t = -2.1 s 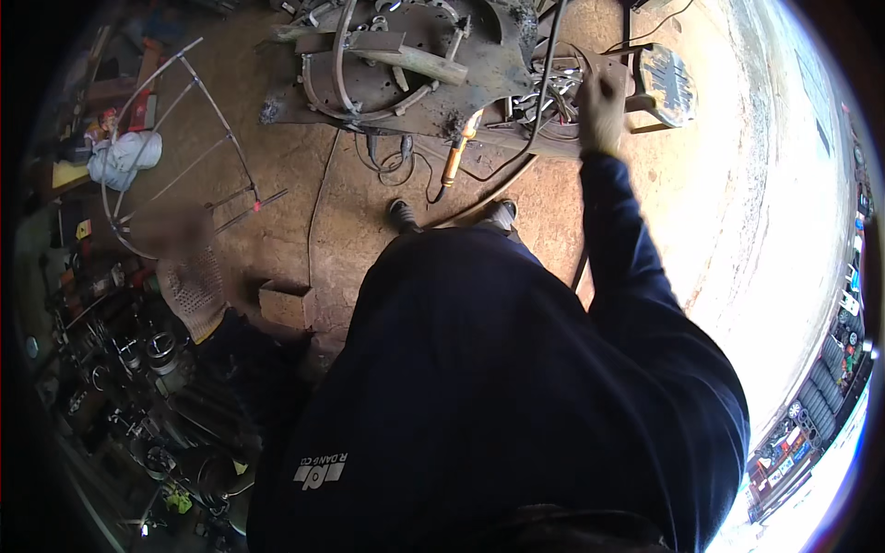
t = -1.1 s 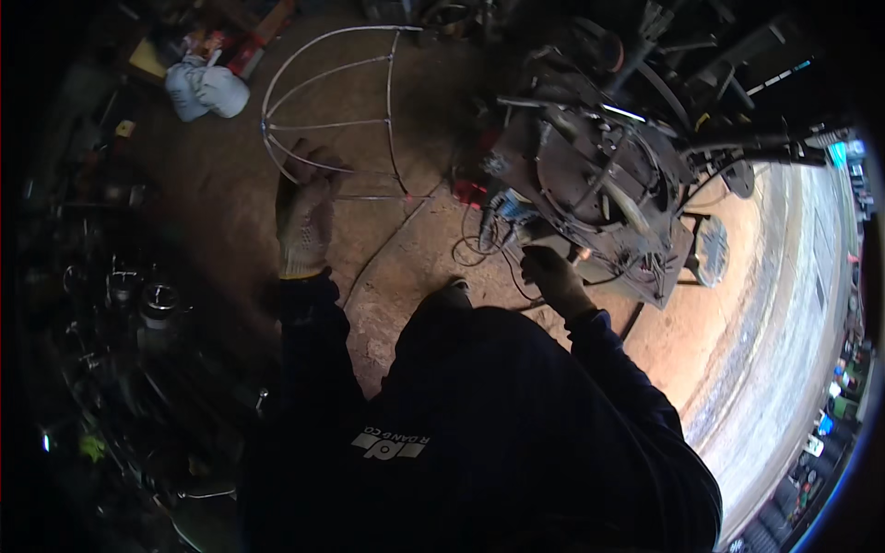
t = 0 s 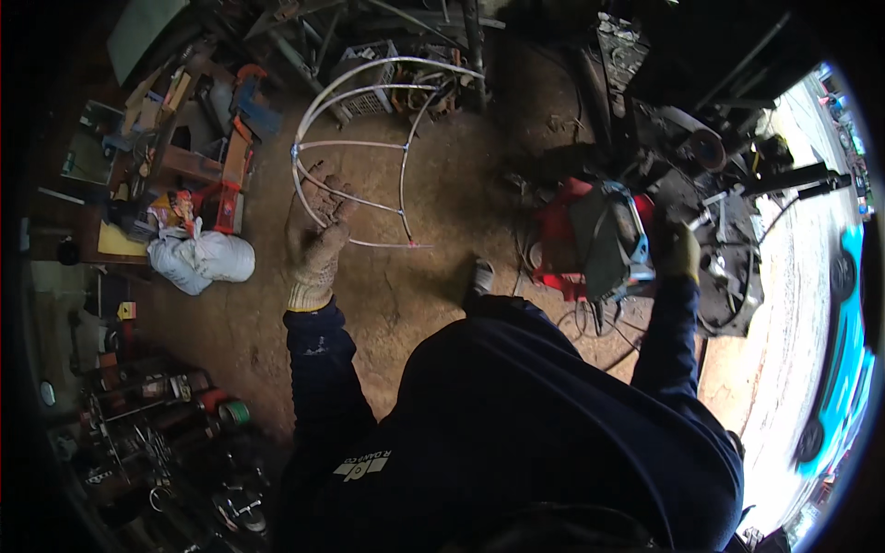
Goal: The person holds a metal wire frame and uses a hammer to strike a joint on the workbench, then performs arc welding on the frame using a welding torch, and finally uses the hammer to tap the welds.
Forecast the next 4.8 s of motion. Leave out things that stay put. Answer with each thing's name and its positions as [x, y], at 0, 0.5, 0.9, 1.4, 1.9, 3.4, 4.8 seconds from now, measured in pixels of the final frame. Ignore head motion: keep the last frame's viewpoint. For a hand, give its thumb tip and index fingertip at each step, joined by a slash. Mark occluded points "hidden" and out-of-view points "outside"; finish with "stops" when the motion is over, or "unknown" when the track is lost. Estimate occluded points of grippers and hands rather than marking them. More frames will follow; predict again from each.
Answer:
curved metal wire frame: [366, 145] [334, 36] outside outside outside outside outside
ball-peen hammer: [691, 224] [686, 216] [555, 111] [488, 11] outside outside outside
left hand: [342, 222]/[322, 168] [277, 69]/[295, 63] outside outside outside outside outside
right hand: [659, 225]/[668, 229] [658, 217]/[672, 224] [548, 131]/[554, 132] [486, 46]/[502, 45] outside outside outside

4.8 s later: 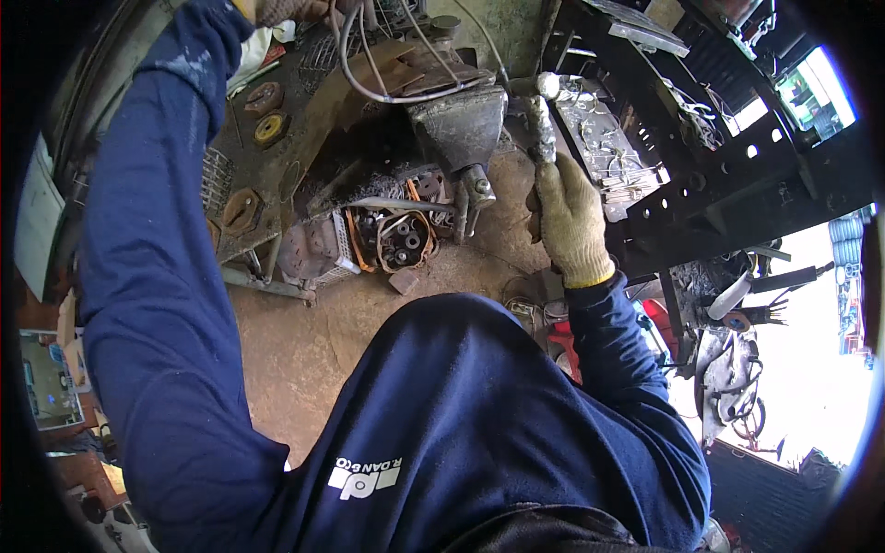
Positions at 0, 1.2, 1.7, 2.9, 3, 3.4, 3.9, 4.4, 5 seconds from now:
curved metal wire frame: [408, 48] [396, 64] [401, 65] [433, 65] [439, 65] [430, 60] [427, 61] [437, 61] [435, 60]
ball-peen hammer: [542, 127] [501, 121] [498, 125] [530, 134] [531, 135] [517, 115] [528, 93] [518, 120] [518, 112]
left hand: outside outside outside outside outside outside outside outside/[385, 1] [354, 0]/[380, 4]
right hand: [540, 167]/[537, 163] [507, 162]/[510, 154] [510, 161]/[513, 151] [537, 171]/[526, 171] [535, 171]/[524, 164] [520, 161]/[515, 155] [524, 142]/[518, 138] [508, 159]/[512, 156] [510, 159]/[512, 156]

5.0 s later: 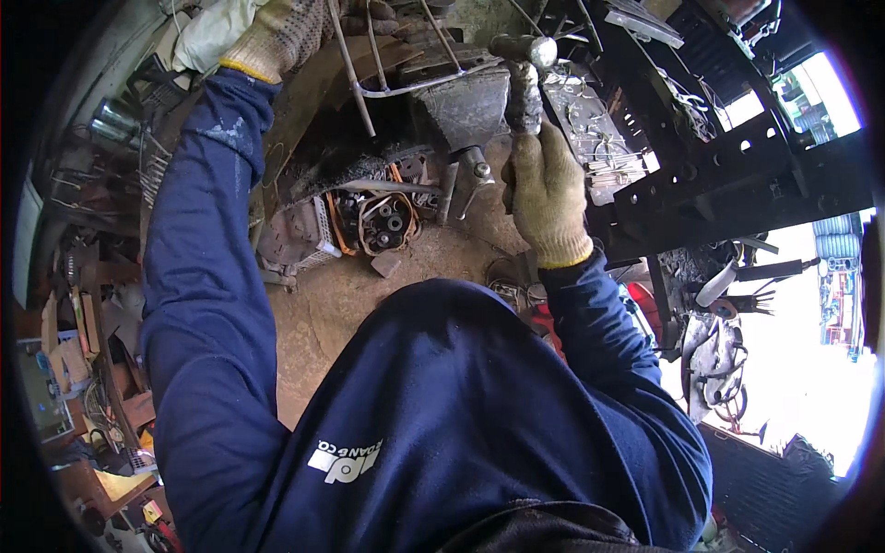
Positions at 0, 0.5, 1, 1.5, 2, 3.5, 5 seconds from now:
curved metal wire frame: [442, 35] [463, 40] [479, 42] [460, 37] [477, 34] [465, 43] [446, 35]
ball-peen hammer: [524, 94] [531, 118] [507, 128] [524, 105] [514, 117] [510, 122] [500, 104]
left hand: outside outside outside outside [411, 4]/outside [409, 2]/outside [397, 11]/outside
right hand: [515, 141]/[514, 138] [527, 158]/[514, 155] [513, 165]/[502, 159] [512, 148]/[512, 139] [514, 155]/[514, 151] [511, 167]/[510, 159] [509, 146]/[515, 143]

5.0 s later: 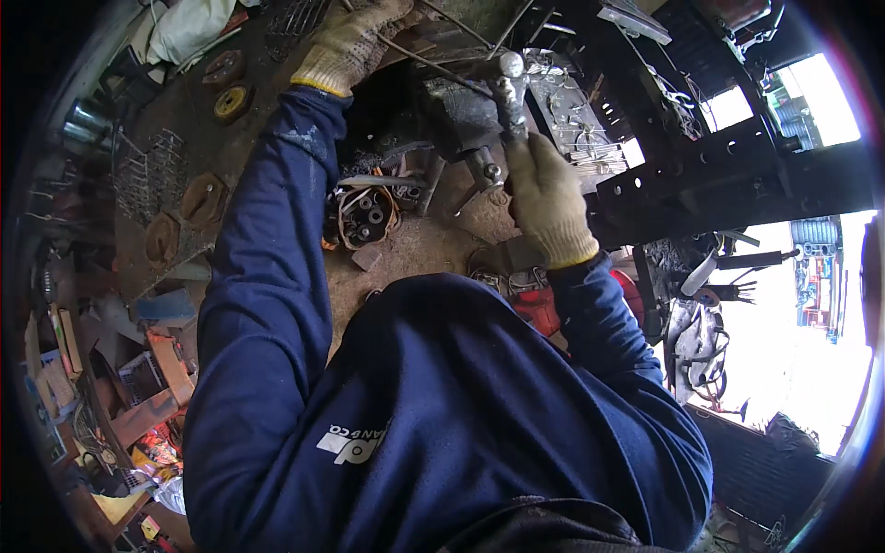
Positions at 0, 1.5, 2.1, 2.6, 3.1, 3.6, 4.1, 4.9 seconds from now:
curved metal wire frame: [456, 28] [457, 30] [439, 34] [638, 150] [711, 366] [727, 369] [740, 357] [736, 380]
ball-peen hammer: [509, 104] [527, 106] [578, 228] [524, 410] [502, 457] [653, 415] [673, 365] [657, 348]
left hand: outside [412, 3]/outside outside [648, 139]/[666, 64] [700, 370]/[713, 345] [728, 368]/[732, 344] [754, 357]/[753, 331] [752, 388]/[750, 368]
right hand: [520, 147]/[521, 143] [521, 146]/[523, 148] [560, 254]/[552, 251] [520, 410]/[505, 414] [505, 463]/[493, 466] [645, 433]/[650, 428] [680, 390]/[685, 383] [691, 377]/[691, 370]

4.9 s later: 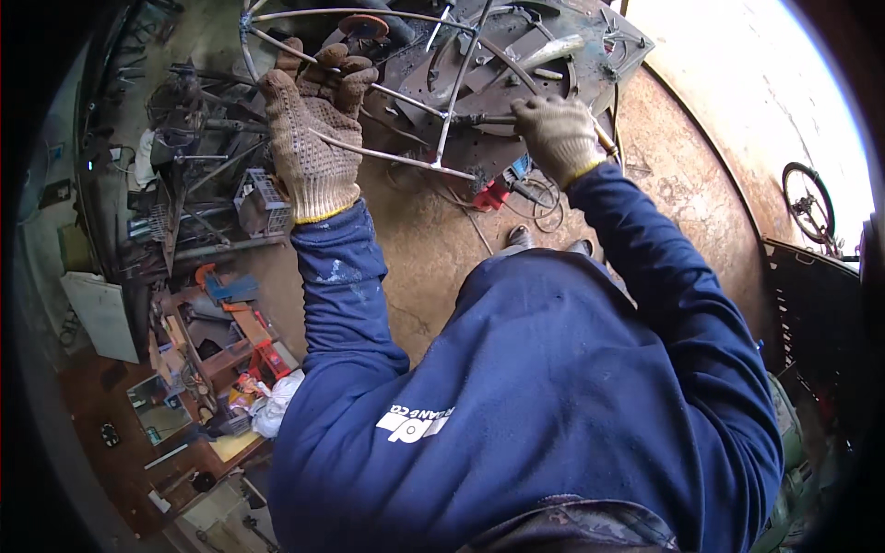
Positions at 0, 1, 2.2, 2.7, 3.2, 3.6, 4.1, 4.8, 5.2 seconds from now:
curved metal wire frame: [366, 69] outside outside outside outside outside outside outside outside
ball-peen hammer: [487, 122] hidden outside stops
left hand: [260, 84]/[299, 47] outside [365, 59]/[360, 64] [422, 33]/[385, 73] [404, 78]/[377, 96] [407, 53]/[378, 61] [410, 22]/[376, 38] [410, 45]/[383, 62] [446, 5]/[422, 20]
right hand: [528, 128]/[522, 116] [661, 142]/[659, 131] outside outside unknown

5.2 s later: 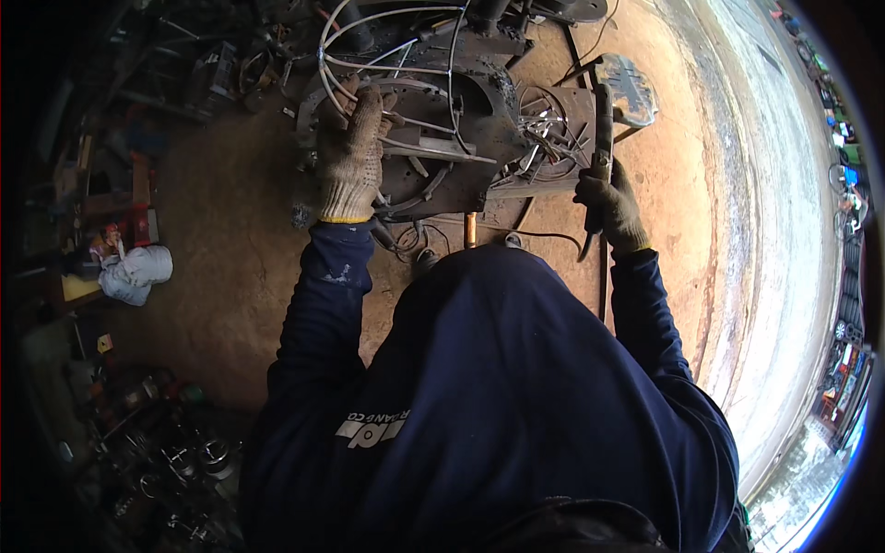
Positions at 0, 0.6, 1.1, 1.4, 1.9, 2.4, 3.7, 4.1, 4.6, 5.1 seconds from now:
curved metal wire frame: [394, 76] [448, 83] [449, 65] [449, 65] [449, 65] [449, 65] [449, 65] [449, 65] [449, 65] [431, 79]
welding torch (electrode holder): [602, 155] [604, 184] [606, 187] [610, 206] [614, 217] [621, 208] [597, 215] [594, 211] [666, 234] [662, 242]
welding electrode rod: hidden hidden hidden hidden hidden outside [389, 130] [380, 133] [636, 91] [613, 115]
left hand: [371, 95]/[359, 81] [422, 99]/[390, 96] [295, 24]/[277, 29] outside outside unknown
right hand: [587, 177]/[589, 160] [585, 200]/[589, 189] [588, 205]/[592, 191] [593, 223]/[601, 203] [596, 232]/[604, 216] [599, 235]/[602, 206] [581, 285]/[569, 208] [578, 282]/[565, 204] [656, 259]/[644, 225] [635, 257]/[657, 231]

